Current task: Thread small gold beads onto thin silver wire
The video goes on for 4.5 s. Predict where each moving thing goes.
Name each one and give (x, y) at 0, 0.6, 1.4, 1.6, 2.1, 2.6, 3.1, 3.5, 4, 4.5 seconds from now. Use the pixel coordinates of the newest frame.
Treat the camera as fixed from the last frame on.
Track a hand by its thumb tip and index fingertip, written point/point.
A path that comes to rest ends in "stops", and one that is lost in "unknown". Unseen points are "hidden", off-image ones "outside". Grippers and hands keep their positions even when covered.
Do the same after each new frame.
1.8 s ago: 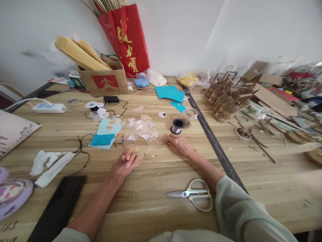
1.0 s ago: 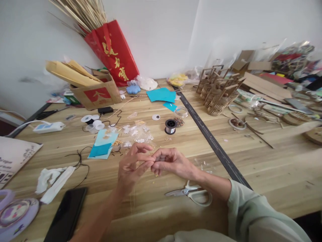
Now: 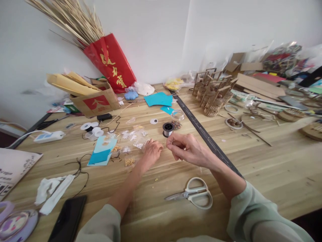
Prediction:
thin silver wire with gold beads: (167, 145) (168, 145) (170, 208) (168, 214) (163, 216) (162, 217) (163, 212) (164, 211) (165, 216) (167, 221)
right hand: (169, 147)/(169, 149) (171, 146)/(171, 149) (173, 207)/(173, 208) (170, 213)/(171, 213) (169, 213)/(166, 212) (169, 214)/(165, 215) (169, 211)/(166, 211) (170, 209)/(167, 210) (171, 214)/(167, 213) (172, 219)/(168, 219)

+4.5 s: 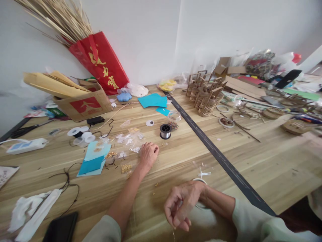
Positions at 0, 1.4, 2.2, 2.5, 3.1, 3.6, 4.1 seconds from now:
thin silver wire with gold beads: (174, 233) (185, 165) (156, 191) (171, 193) (175, 198) (171, 200) (154, 189)
left hand: (158, 149)/(159, 151) (187, 167)/(186, 169) (149, 197)/(151, 202) (164, 205)/(166, 212) (177, 221)/(181, 224) (165, 210)/(169, 214) (142, 180)/(144, 180)
right hand: (181, 230)/(174, 229) (186, 162)/(187, 163) (198, 170)/(196, 171) (186, 179)/(184, 178) (171, 191)/(163, 189) (169, 188)/(170, 189) (173, 174)/(175, 177)

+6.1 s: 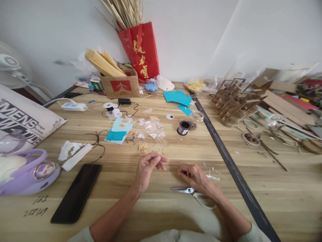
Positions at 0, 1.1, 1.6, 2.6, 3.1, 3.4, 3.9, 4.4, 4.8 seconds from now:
left hand: (161, 157)/(163, 159) (169, 164)/(172, 170) (169, 164)/(174, 168) (167, 163)/(175, 165) (167, 163)/(171, 167) stops
right hand: (179, 173)/(179, 178) (166, 160)/(160, 164) (168, 157)/(164, 162) (170, 156)/(165, 158) (168, 157)/(162, 160) (168, 158)/(163, 160) (169, 156)/(164, 158) (170, 155)/(166, 157) (170, 155)/(167, 156)

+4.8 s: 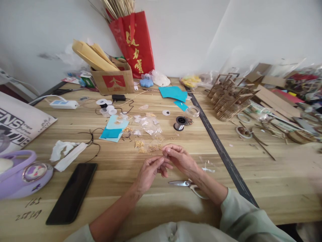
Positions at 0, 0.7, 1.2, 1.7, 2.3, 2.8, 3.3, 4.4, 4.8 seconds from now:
thin silver wire with gold beads: (164, 155) (165, 157) (163, 159) (165, 162) (163, 167) (143, 171) (164, 213) hidden hidden
left hand: (164, 158)/(170, 161) (165, 160)/(171, 161) (165, 161)/(166, 160) (164, 161)/(163, 165) (158, 166)/(160, 169) (136, 172)/(142, 171) (158, 219)/(166, 220) outside outside
right hand: (167, 150)/(164, 151) (167, 150)/(163, 152) (165, 155)/(160, 159) (172, 145)/(165, 142) (176, 138)/(175, 138) (180, 136)/(180, 137) (181, 135)/(181, 135) (176, 162)/(175, 164) (175, 156)/(174, 158)

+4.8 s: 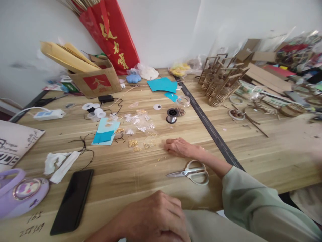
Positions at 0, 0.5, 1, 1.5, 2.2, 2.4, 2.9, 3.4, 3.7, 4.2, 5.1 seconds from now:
thin silver wire with gold beads: hidden (199, 225) (201, 228) (202, 230) hidden hidden hidden (193, 216) (194, 216) (193, 215) (187, 213)
white-handled scissors: (188, 173) (188, 173) (188, 173) (188, 173) (188, 173) (188, 173) (188, 173) (188, 173) (188, 173) (188, 173) (193, 178)
left hand: outside (201, 228)/(196, 233) (203, 231)/(199, 233) (203, 232)/(199, 234) (203, 232)/(200, 233) (202, 233)/(195, 235) (202, 233)/(197, 235) (199, 219)/(195, 220) (196, 220)/(194, 221) (195, 218)/(193, 220) (188, 212)/(186, 219)
right hand: (170, 150)/(169, 152) (167, 133)/(165, 134) (166, 131)/(165, 131) (171, 141)/(171, 141) (165, 130)/(164, 130) (164, 128)/(163, 129) stops

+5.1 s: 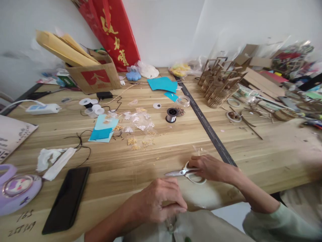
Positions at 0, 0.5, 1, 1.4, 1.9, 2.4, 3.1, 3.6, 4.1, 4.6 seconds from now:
thin silver wire with gold beads: (187, 210) (194, 225) (202, 222) (189, 186) (186, 183) (188, 188) (191, 194) (187, 190) (184, 191) (185, 192)
left hand: (188, 210)/(186, 216) (195, 226)/(190, 232) (204, 228)/(198, 224) (188, 192)/(191, 192) (183, 184)/(189, 182) (170, 151)/(172, 150) (164, 133)/(165, 133) (163, 131)/(164, 132) (161, 125)/(162, 127) (161, 125)/(163, 127)

